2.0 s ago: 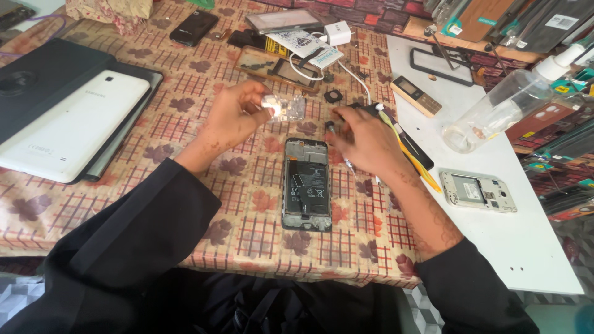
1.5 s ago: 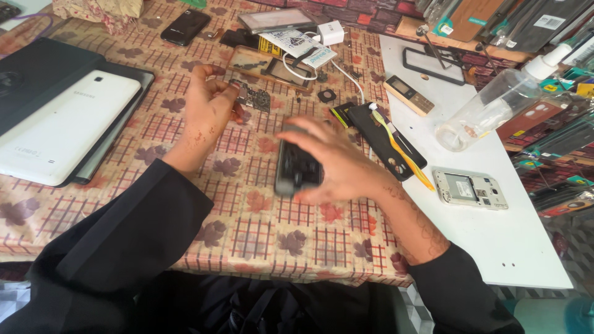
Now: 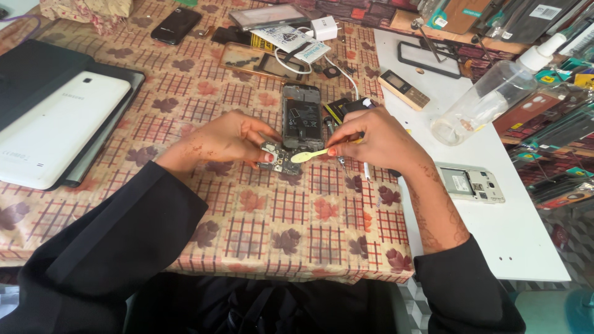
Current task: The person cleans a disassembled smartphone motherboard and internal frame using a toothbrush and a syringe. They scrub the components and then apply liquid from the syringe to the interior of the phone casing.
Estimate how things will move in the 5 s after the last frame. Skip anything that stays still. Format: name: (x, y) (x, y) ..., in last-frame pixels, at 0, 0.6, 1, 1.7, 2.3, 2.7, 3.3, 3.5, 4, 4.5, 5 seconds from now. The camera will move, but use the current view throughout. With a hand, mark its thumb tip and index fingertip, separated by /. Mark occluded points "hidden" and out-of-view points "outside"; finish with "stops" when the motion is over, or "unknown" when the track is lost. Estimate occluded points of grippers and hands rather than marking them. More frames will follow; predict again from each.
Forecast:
yellow toothbrush: (342, 145) (312, 153) (327, 153) (311, 142) (315, 139) (326, 141) (326, 137) (306, 147) (320, 139) (323, 136) (304, 144)
left hand: (268, 160)/(281, 143) (270, 154)/(274, 149) (272, 154)/(273, 150) (269, 117)/(270, 146) (269, 175)/(272, 150) stops
right hand: (334, 156)/(329, 145) (299, 161)/(302, 150) (313, 164)/(317, 153) (299, 151)/(299, 141) (301, 145)/(303, 136) (312, 149)/(313, 139) (311, 146)/(311, 138) (293, 155)/(293, 145) (308, 146)/(308, 138) (310, 145)/(311, 136) (295, 151)/(295, 141)

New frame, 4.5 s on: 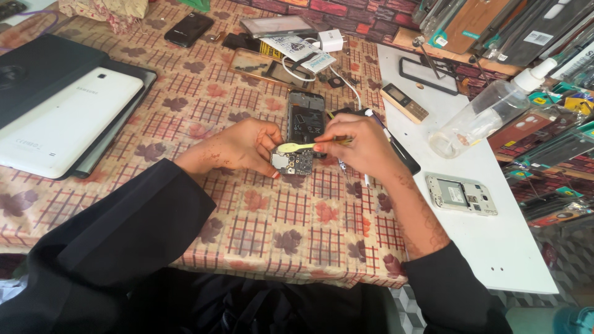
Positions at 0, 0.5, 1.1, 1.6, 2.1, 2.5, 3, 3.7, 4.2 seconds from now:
yellow toothbrush: (331, 142) (314, 149) (339, 146) (332, 148) (339, 142) (337, 151) (340, 148) (338, 145) (345, 148)
left hand: (275, 176)/(281, 153) (276, 176)/(283, 152) (276, 175)/(284, 152) (277, 174)/(287, 153) (278, 171)/(291, 149) stops
right hand: (318, 150)/(319, 141) (303, 155)/(304, 145) (327, 155)/(325, 146) (320, 156)/(320, 148) (328, 149)/(326, 138) (327, 160)/(326, 150) (328, 154)/(327, 145) (327, 153)/(326, 145) (335, 157)/(333, 149)

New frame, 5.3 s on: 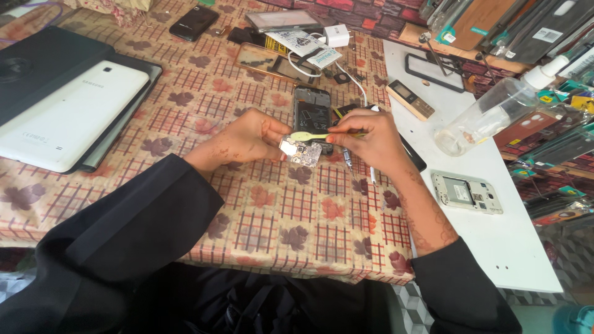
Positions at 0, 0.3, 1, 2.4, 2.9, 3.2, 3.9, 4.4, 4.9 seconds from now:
yellow toothbrush: (343, 135) (332, 138) (337, 137) (329, 153) (333, 149) (345, 144) (344, 146) (351, 144) (356, 137)
left hand: (283, 159)/(298, 142) (282, 160)/(297, 141) (281, 160)/(294, 138) (285, 144)/(294, 140) (286, 145)/(294, 141) (286, 145)/(294, 142) (288, 153)/(294, 143) stops
right hand: (330, 140)/(332, 130) (319, 143)/(320, 134) (324, 144)/(325, 137) (317, 162)/(321, 152) (324, 158)/(325, 147) (334, 153)/(333, 143) (336, 154)/(332, 144) (341, 149)/(339, 141) (343, 142)/(344, 134)

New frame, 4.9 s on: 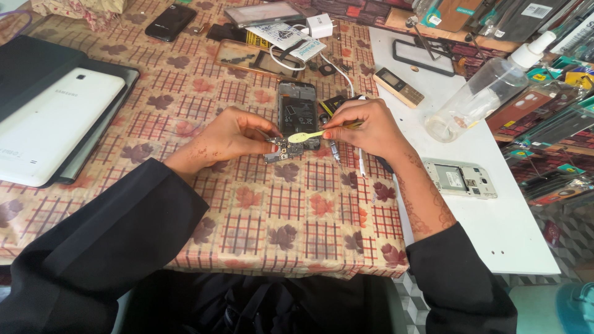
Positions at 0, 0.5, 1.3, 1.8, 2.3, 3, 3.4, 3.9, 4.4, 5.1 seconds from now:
yellow toothbrush: (339, 129) (332, 131) (313, 147) (327, 142) (340, 139) (339, 134) (320, 146) (323, 138) (336, 128) (354, 107)
left hand: (272, 150)/(279, 138) (271, 150)/(279, 137) (270, 148)/(277, 137) (268, 148)/(275, 137) (266, 148)/(273, 139) (263, 151)/(271, 142) (264, 151)/(271, 142) (264, 152)/(270, 142) (261, 152)/(267, 143) (266, 151)/(273, 139)
right hand: (326, 136)/(326, 127) (319, 140)/(319, 129) (304, 156)/(306, 147) (320, 150)/(323, 136) (332, 150)/(344, 134) (331, 145)/(343, 129) (315, 158)/(326, 145) (314, 151)/(326, 142) (321, 139)/(337, 129) (340, 111)/(349, 113)

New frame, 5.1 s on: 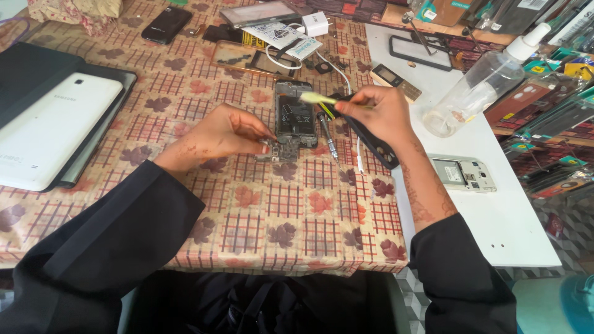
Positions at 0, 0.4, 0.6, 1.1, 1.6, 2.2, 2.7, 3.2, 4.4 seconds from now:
smartphone motherboard: (278, 150) (278, 174) stops
yellow toothbrush: (351, 105) (358, 122) (340, 154) (336, 153) (319, 158) (321, 150) (323, 152) (340, 149) (347, 150)
left hand: (263, 151)/(271, 138) (265, 179)/(275, 153) (263, 188)/(270, 167) (261, 188)/(267, 168) (261, 189)/(277, 155) (258, 191)/(259, 165) stops
right hand: (337, 110)/(346, 111) (349, 127)/(344, 122) (340, 158)/(338, 149) (334, 161)/(336, 154) (317, 163)/(320, 157) (319, 161)/(321, 154) (320, 160)/(323, 153) (336, 154)/(340, 149) (342, 156)/(346, 153)

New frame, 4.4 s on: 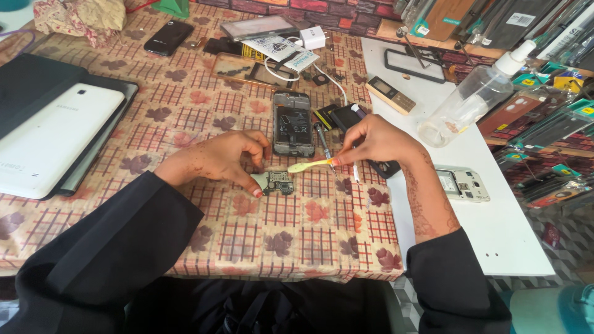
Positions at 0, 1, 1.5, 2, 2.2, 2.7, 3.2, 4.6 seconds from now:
yellow toothbrush: (343, 159) (331, 172) (341, 164) (334, 165) (333, 166) (314, 166) (316, 172) (321, 158)
right hand: (338, 165)/(341, 161) (331, 176)/(334, 172) (338, 168)/(340, 164) (332, 170)/(335, 165) (331, 170)/(334, 166) (312, 171)/(314, 165) (316, 177)/(318, 169) (318, 166)/(318, 157)

